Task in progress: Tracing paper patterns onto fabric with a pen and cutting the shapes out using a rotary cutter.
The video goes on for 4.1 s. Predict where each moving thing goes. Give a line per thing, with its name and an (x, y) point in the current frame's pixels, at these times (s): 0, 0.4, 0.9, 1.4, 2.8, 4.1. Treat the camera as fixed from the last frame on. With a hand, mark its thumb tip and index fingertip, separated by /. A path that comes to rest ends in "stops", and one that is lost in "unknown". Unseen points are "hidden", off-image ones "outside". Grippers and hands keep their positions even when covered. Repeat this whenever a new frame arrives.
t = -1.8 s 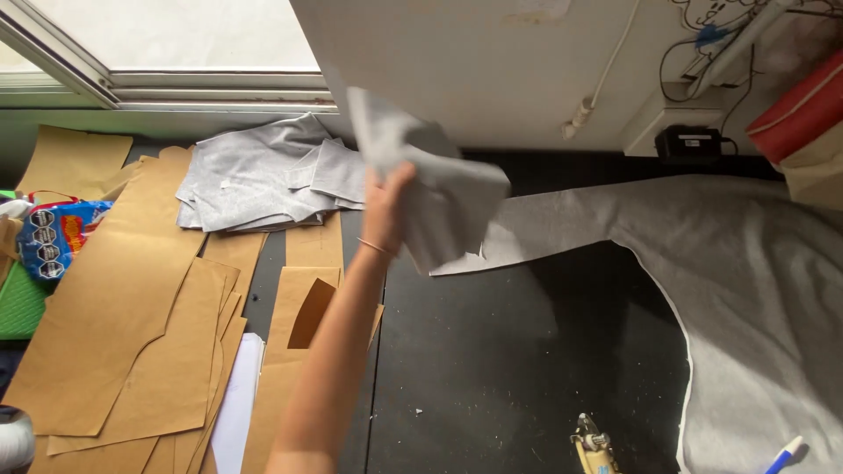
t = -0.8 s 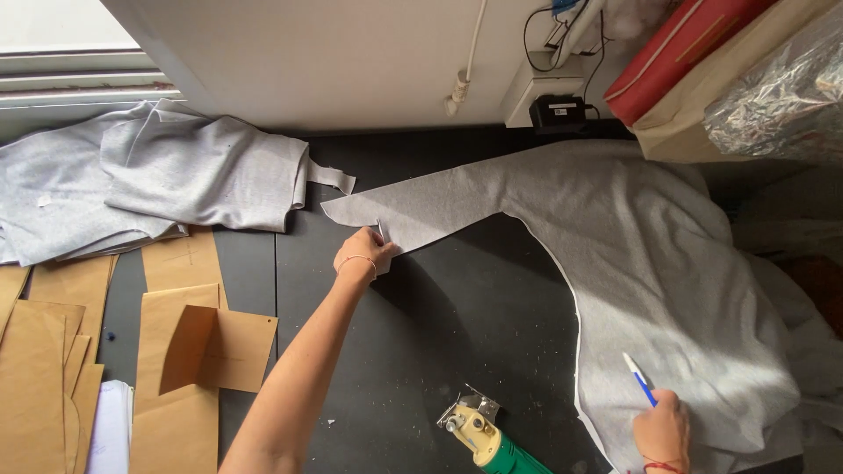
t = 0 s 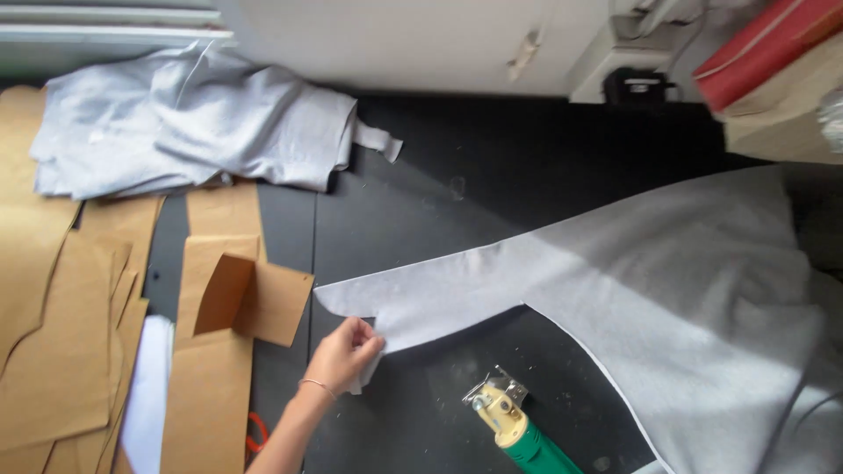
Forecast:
large gray fabric sheet: (685, 309) (637, 302) (617, 299) stops
blue pen with white cap: (593, 422) (535, 444) outside (444, 323) (425, 272) (424, 306)
small folded brown paper pattern: (253, 299) (253, 299) (253, 299) (413, 337) (411, 298) (413, 297)
left hand: (379, 342)/(369, 346) (400, 354)/(405, 330) (215, 333)/(190, 329) (359, 342)/(350, 352) (406, 320)/(411, 287) (412, 322)/(419, 299)
right hand: (630, 451)/(634, 431) (520, 463)/(533, 435) (441, 473)/(453, 450) (477, 298)/(440, 305) (421, 291)/(433, 272) (430, 293)/(429, 281)

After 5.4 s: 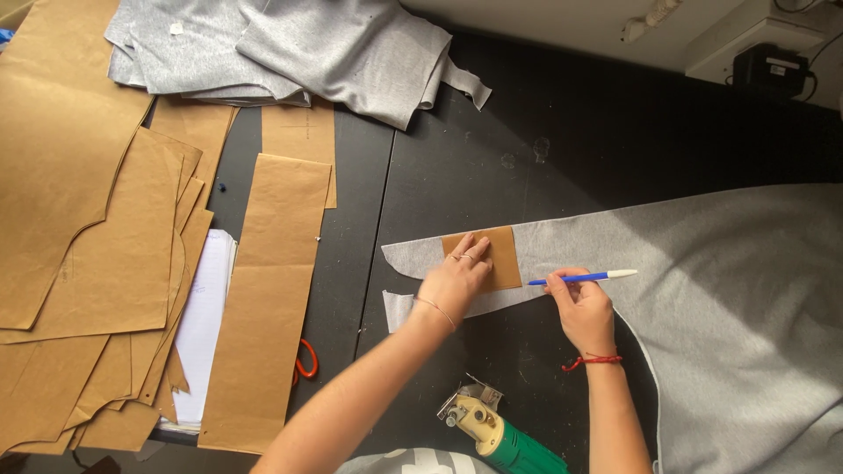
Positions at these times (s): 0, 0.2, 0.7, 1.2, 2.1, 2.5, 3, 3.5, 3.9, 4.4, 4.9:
blue pen with white cap: (582, 278) (538, 249) (460, 220) (547, 232) (609, 232) (604, 229) (668, 256) (615, 256) (637, 317) (583, 275) (643, 271)
small folded brown paper pattern: (487, 258) (480, 255) (467, 274) (484, 258) (553, 252) stops
left hand: (473, 276)/(487, 267) (503, 277)/(498, 266) (506, 284)/(504, 270) (497, 278)/(495, 262) (481, 280)/(495, 269) (549, 272)/(570, 245) (547, 273)/(574, 238) (547, 276)/(569, 252) (549, 268)/(570, 249) (551, 265)/(567, 247) (550, 257)/(572, 248)
right hand: (551, 278)/(553, 278) (506, 257)/(505, 256) (441, 241)/(444, 238) (537, 260)/(528, 248) (585, 249)/(596, 239) (584, 246)/(592, 237) (645, 236)/(650, 233) (609, 239)/(608, 227) (625, 296)/(622, 287) (550, 279)/(556, 278) (620, 271)/(621, 273)

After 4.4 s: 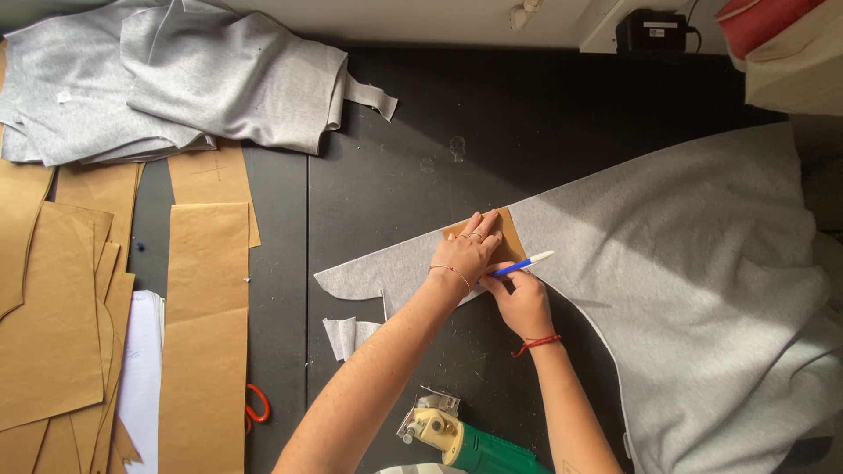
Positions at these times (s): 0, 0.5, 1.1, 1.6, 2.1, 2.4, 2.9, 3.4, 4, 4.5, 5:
blue pen with white cap: (516, 266) (574, 251) (547, 356) stops
green electric rotary cutter: (458, 441) (458, 441) (460, 445) (480, 424) (426, 387) (416, 371) (387, 312) (490, 373) (499, 348) (475, 299) (518, 305)
small folded brown paper pattern: (487, 241) (489, 241) (331, 232) (237, 280) stops
notched gray fabric scrap: hidden hidden hidden hidden hidden hidden hidden (360, 296) (360, 317) stops
left hand: (484, 261)/(498, 240) (478, 255)/(499, 241) (314, 250)/(295, 233) (351, 343)/(357, 345) (362, 343)/(361, 347) (351, 343)/(359, 348) (361, 347)/(364, 351) (354, 372)/(354, 365) (433, 328)/(442, 313) stops
right hand: (479, 278)/(485, 275) (545, 257)/(547, 259) (468, 470)/(485, 420) (470, 470)/(474, 416) (392, 403)/(426, 394) (381, 381)/(413, 374) (334, 327)/(383, 311) (462, 394)/(477, 376) (471, 361)/(491, 348) (444, 304)/(460, 294) (490, 314)/(503, 301)

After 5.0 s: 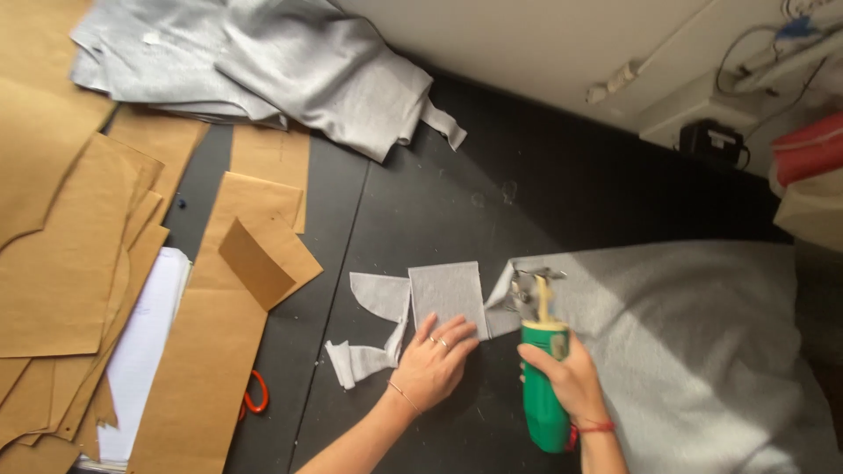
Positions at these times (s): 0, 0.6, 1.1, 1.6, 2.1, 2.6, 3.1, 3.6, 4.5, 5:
green electric rotary cutter: (544, 345) (611, 402) (592, 372) (590, 349) (581, 297) (577, 438) outside outside outside outside
gray fabric square: hidden hidden hidden hidden (516, 284) (454, 413) (433, 430) (424, 429) stops
left hand: (460, 354)/(475, 342) (545, 388)/(556, 378) (527, 342)/(541, 312) (527, 341)/(540, 313) (527, 341)/(541, 318) (432, 421)/(439, 433) (379, 454)/(397, 444) (374, 455)/(388, 448) stops
right hand: (521, 348)/(532, 339) (591, 404)/(597, 388) (571, 369)/(576, 361) (567, 345)/(573, 346) (554, 301)/(573, 305) (558, 452)/(565, 430) outside outside outside outside

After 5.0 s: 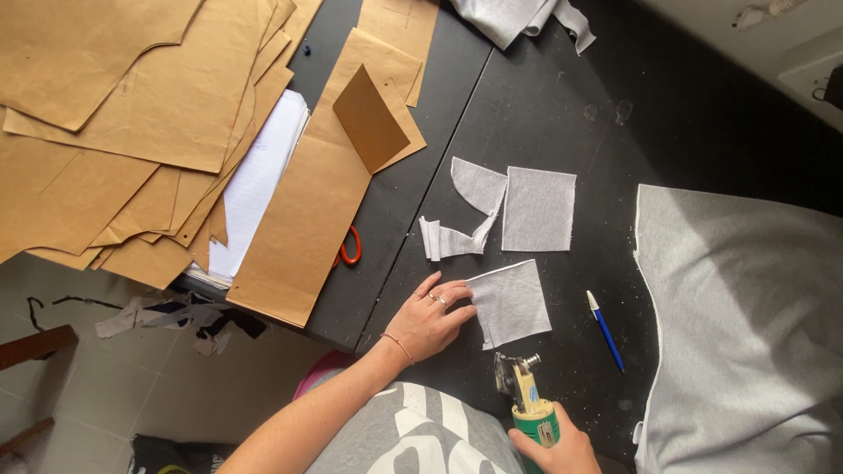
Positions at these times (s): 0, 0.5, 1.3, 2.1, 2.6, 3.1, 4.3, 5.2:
green electric rotary cutter: (535, 421) (525, 398) (540, 427) (527, 414) (522, 409) (519, 396) (502, 341) (651, 317)
gray fabric square: (510, 303) (508, 301) (509, 303) (508, 304) (506, 303) (504, 301) (510, 302) (523, 317)
left hand: (456, 314)/(470, 312) (455, 313)/(471, 311) (484, 351)/(475, 336) (476, 348)/(468, 347) (481, 344)/(472, 342) (480, 343)/(470, 346) (474, 352)/(464, 354) (557, 280)/(565, 256)
right hand: (510, 431)/(532, 417) (501, 405)/(522, 394) (520, 437)/(537, 424) (503, 426)/(528, 407) (495, 417)/(518, 406) (495, 406)/(515, 398) (478, 349)/(495, 335) (633, 330)/(637, 303)

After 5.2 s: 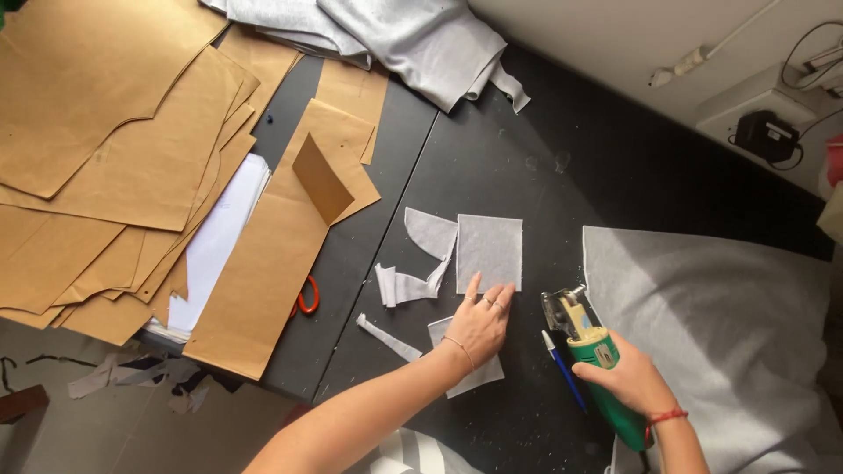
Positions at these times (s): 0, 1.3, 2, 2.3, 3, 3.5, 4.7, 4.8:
green electric rotary cutter: (594, 353) (541, 279) (514, 280) (590, 359) (578, 402) (569, 432) hidden hidden
notched gray fabric scrap: (425, 257) (425, 257) (425, 257) (425, 257) (431, 252) (425, 246) (422, 294) (368, 345)
gray fabric square: (489, 253) (491, 251) (493, 246) (489, 249) (501, 259) (501, 259) (470, 292) (427, 323)
gray fabric square: (472, 366) (472, 366) (472, 366) (472, 366) (472, 366) (472, 366) (470, 308) (428, 338)
short gray fabric strip: hidden hidden hidden (492, 283) (483, 302) hidden hidden hidden
left hand: (505, 320)/(512, 296) (503, 323)/(515, 305) (502, 325)/(512, 307) (498, 322)/(502, 297) (464, 288)/(458, 286) (412, 359)/(446, 261) (413, 310)/(407, 290) (350, 358)/(341, 346)
right hand: (575, 367)/(582, 340) (553, 310)/(538, 279) (525, 308)/(509, 280) (570, 378)/(582, 338) unknown

